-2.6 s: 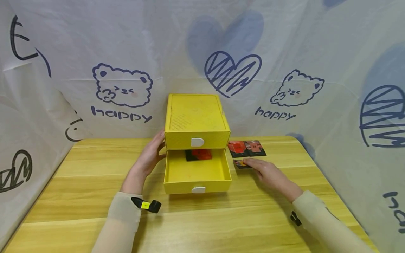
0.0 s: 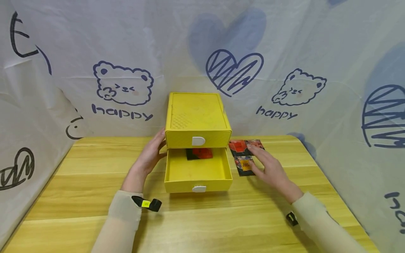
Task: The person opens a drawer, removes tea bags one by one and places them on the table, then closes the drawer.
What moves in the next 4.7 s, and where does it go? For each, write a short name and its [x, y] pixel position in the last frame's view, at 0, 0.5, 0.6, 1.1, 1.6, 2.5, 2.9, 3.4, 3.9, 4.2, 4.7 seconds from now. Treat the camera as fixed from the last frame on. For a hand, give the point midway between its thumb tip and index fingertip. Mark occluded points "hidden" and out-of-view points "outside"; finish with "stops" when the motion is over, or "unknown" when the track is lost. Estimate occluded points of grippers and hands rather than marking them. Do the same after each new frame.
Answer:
right hand: [246, 154] [240, 150] [238, 151] [224, 156] [211, 160] [199, 163] [196, 161] stops

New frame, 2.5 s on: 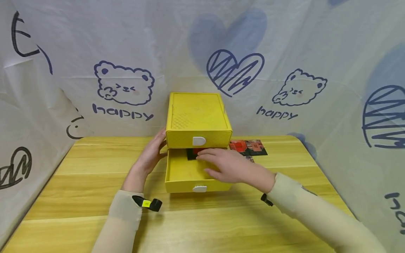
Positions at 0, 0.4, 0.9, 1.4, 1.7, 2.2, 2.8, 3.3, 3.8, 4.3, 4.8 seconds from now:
red and black tea bag: [196, 153] [196, 153] [196, 153] [196, 153] [195, 153] [196, 156] [199, 159] [200, 160] [199, 159] [203, 165] [202, 168]

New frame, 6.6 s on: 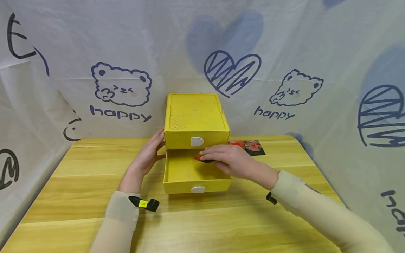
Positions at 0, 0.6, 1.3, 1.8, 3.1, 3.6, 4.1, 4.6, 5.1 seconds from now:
red and black tea bag: [205, 160] [211, 160] [222, 158] [232, 153] [258, 155] [261, 157] [263, 159] stops
right hand: [206, 158] [211, 160] [221, 160] [230, 156] [255, 155] [257, 157] [258, 159] stops

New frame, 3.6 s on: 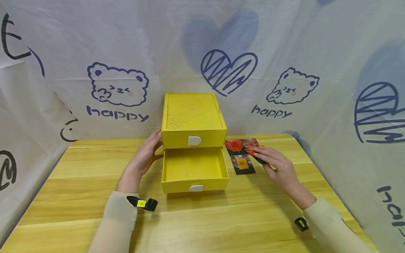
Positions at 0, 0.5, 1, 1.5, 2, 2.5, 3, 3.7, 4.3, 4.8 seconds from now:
red and black tea bag: [259, 155] [260, 158] [260, 159] stops
right hand: [255, 155] [256, 157] [256, 159] [257, 158] [256, 158] [255, 162] [254, 166] [253, 165] [253, 155] [246, 153]

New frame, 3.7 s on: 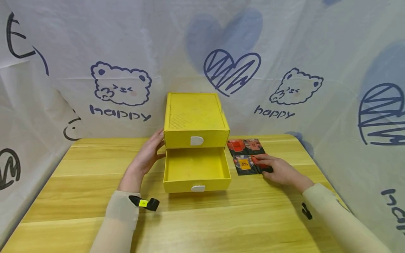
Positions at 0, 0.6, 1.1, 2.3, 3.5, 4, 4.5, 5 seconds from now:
yellow drawer with white handle: [197, 183] [197, 183] [197, 183] [197, 183] [197, 184] [197, 183] [197, 180] [197, 175]
right hand: [255, 165] [255, 156] [248, 153] [219, 171] [195, 190] [195, 187] [195, 184] [195, 178]

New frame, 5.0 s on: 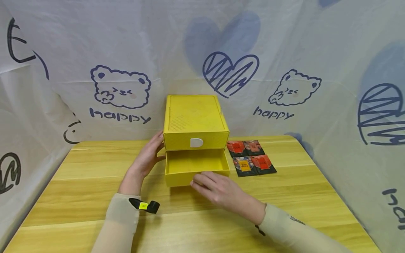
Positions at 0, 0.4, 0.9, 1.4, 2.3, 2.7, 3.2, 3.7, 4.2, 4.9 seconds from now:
yellow drawer with white handle: [197, 176] [197, 172] [197, 166] [196, 162] [196, 155] stops
right hand: [194, 180] [194, 175] [195, 170] [193, 167] [193, 160] [193, 160] [193, 165] [191, 171] stops

